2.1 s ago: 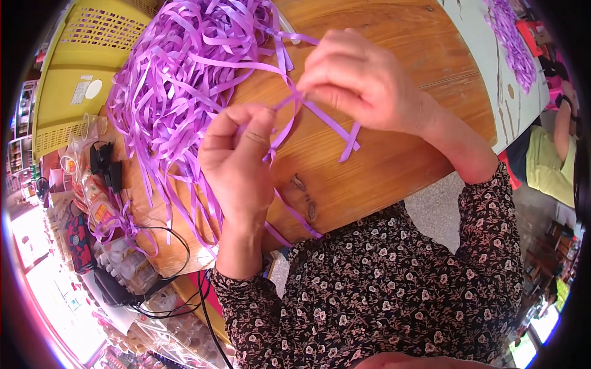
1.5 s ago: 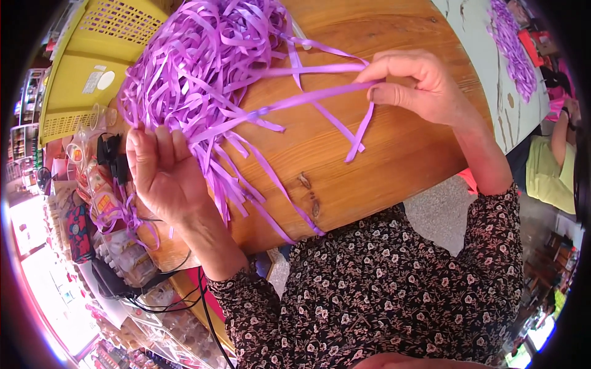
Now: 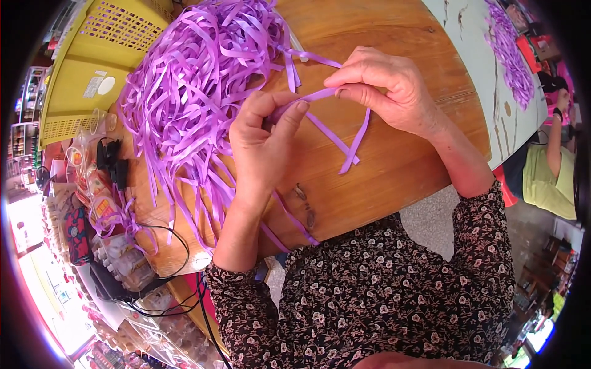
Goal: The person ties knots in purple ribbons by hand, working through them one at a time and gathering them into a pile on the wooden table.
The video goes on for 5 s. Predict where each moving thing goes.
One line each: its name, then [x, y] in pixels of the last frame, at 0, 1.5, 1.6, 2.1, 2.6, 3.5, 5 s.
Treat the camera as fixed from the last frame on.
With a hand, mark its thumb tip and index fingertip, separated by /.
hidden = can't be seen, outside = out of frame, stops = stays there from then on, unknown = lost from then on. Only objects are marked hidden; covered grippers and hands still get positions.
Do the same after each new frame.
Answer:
purple ribbon with bead clasp: [312, 97] [320, 94] [321, 89] [307, 89] [305, 100] [324, 122] [316, 110]
left hand: [300, 108]/[294, 97] [309, 106]/[306, 100] [311, 107]/[307, 101] [311, 109]/[308, 97] [307, 110]/[305, 98] [323, 119]/[324, 118] [302, 114]/[309, 106]
right hand: [342, 94]/[335, 83] [348, 98]/[330, 94] [349, 95]/[326, 89] [330, 104]/[310, 91] [324, 112]/[310, 94] [344, 123]/[323, 101] [336, 113]/[325, 105]

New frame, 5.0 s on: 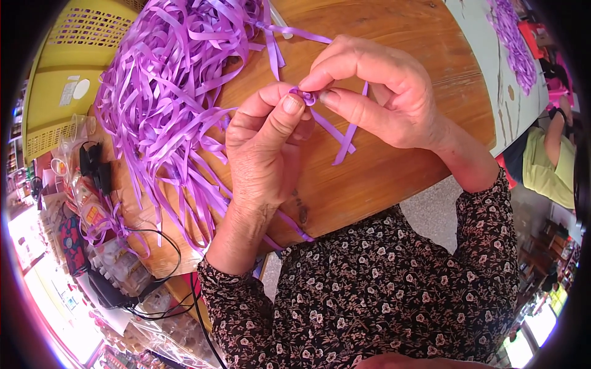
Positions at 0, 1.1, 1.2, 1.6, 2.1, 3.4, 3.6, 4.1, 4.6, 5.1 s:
purple ribbon with bead clasp: [304, 96] [318, 94] [319, 94] [316, 91] [311, 93] [313, 62] [308, 45] [273, 96] [276, 95] [284, 104]
left hand: [288, 101]/[296, 90] [314, 111]/[306, 93] [314, 112]/[309, 96] [303, 107]/[303, 93] [298, 102]/[303, 93] [278, 93]/[274, 88] [250, 84]/[249, 77] [255, 85]/[250, 41] [261, 86]/[265, 49] [258, 117]/[259, 111]
right hand: [329, 99]/[315, 89] [335, 90]/[335, 86] [336, 90]/[336, 86] [335, 87]/[336, 81] [332, 101]/[309, 68] [480, 10]/outside [502, 8]/outside [293, 109]/[259, 72] [293, 97]/[283, 78] [347, 90]/[335, 81]

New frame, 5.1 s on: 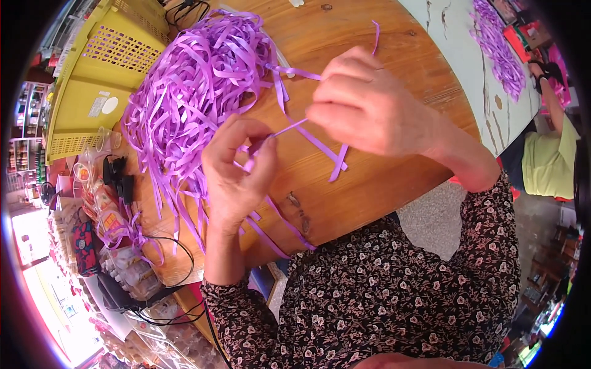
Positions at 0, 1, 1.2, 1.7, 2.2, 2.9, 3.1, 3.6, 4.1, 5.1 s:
purple ribbon with bead clasp: [286, 129] [266, 91] [257, 120] [288, 184] [259, 183] [254, 176] [254, 178] [260, 184] [262, 191] [268, 199]
left hand: [268, 140]/[268, 135] [123, 204]/[125, 193] [118, 205]/[124, 197] [199, 182]/[199, 165] [246, 189]/[254, 179] [249, 184]/[250, 176] [245, 186]/[253, 185] [250, 187]/[256, 187] [256, 188]/[257, 189] [233, 182]/[235, 172]
right hand: [333, 117]/[322, 110] [487, 36]/[477, 19] [493, 33]/[486, 17] [367, 61]/[354, 44] [267, 190]/[238, 170] [266, 180]/[241, 168] [265, 185]/[240, 174] [272, 185]/[255, 178] [268, 197]/[251, 181] [265, 175]/[254, 148]

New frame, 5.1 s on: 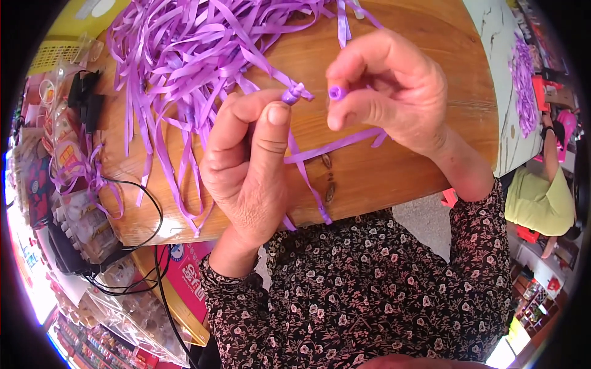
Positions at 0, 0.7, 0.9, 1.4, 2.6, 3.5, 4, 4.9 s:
purple ribbon with bead clasp: [328, 148] [327, 144] [332, 148] [329, 144] [321, 104] [331, 117] [329, 107] [350, 121]
left hand: [273, 109]/[279, 95] [308, 114]/[306, 96] [304, 114]/[302, 96] [305, 111]/[301, 91] [310, 116]/[308, 104] [326, 126]/[320, 113] [322, 117]/[321, 106] [341, 128]/[340, 119]
right hand: [334, 112]/[332, 68] [334, 79]/[316, 58] [338, 76]/[322, 53] [340, 94]/[332, 71] [340, 107]/[334, 91] [346, 116]/[340, 98] [345, 114]/[339, 92] [367, 127]/[357, 98]

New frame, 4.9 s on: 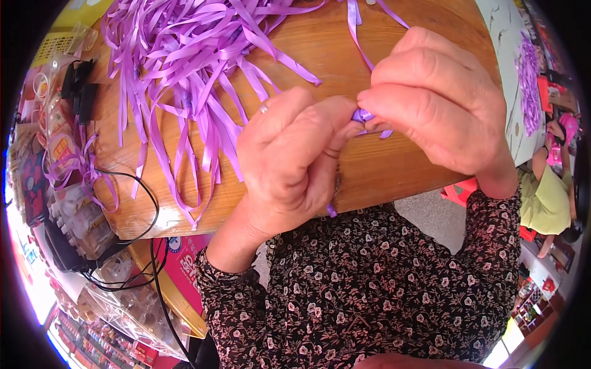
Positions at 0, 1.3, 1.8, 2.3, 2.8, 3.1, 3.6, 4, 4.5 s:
purple ribbon with bead clasp: [362, 115] [353, 106] [348, 120] [348, 112] [366, 56] [440, 43] [499, 75] [508, 79] [508, 79]
purple ribbon with bead clasp: [354, 18] [354, 18] [354, 18] [354, 18] [354, 18] [354, 18] [354, 18] [354, 18] [380, 29]
left hand: [351, 122]/[352, 112] [347, 115]/[344, 108] [324, 138]/[332, 118] [334, 136]/[341, 113] [313, 91]/[307, 65] [298, 112]/[300, 95] [296, 102]/[298, 97] [325, 103]/[320, 104] [343, 94]/[337, 90]
right hand: [380, 122]/[373, 90] [375, 105]/[365, 76] [359, 120]/[359, 103] [359, 117]/[353, 112] [444, 45]/[429, 32] [513, 45]/[507, 32] [531, 67]/[534, 60] [397, 10]/outside outside

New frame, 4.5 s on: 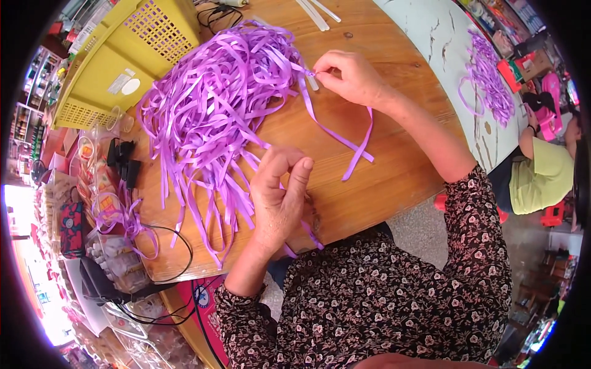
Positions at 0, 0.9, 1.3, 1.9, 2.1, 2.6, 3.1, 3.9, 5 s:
purple ribbon with bead clasp: [319, 120] [313, 108] [335, 123] [326, 133] [330, 134] [318, 121] [325, 130] [314, 130] [311, 128]
left hand: [308, 165]/[304, 163] [234, 146]/[223, 123] [329, 132]/[329, 122] [307, 129]/[306, 125] [320, 131]/[318, 127] [322, 134]/[320, 124] [319, 138]/[322, 133] [314, 140]/[316, 137] [313, 132]/[310, 129]
right hand: [320, 73]/[321, 72] [363, 103]/[355, 102] [350, 122]/[343, 112] [352, 145]/[344, 140] [342, 141]/[331, 137] [333, 132]/[321, 121] [333, 139]/[318, 126] [338, 139]/[325, 127] [323, 131]/[321, 126]

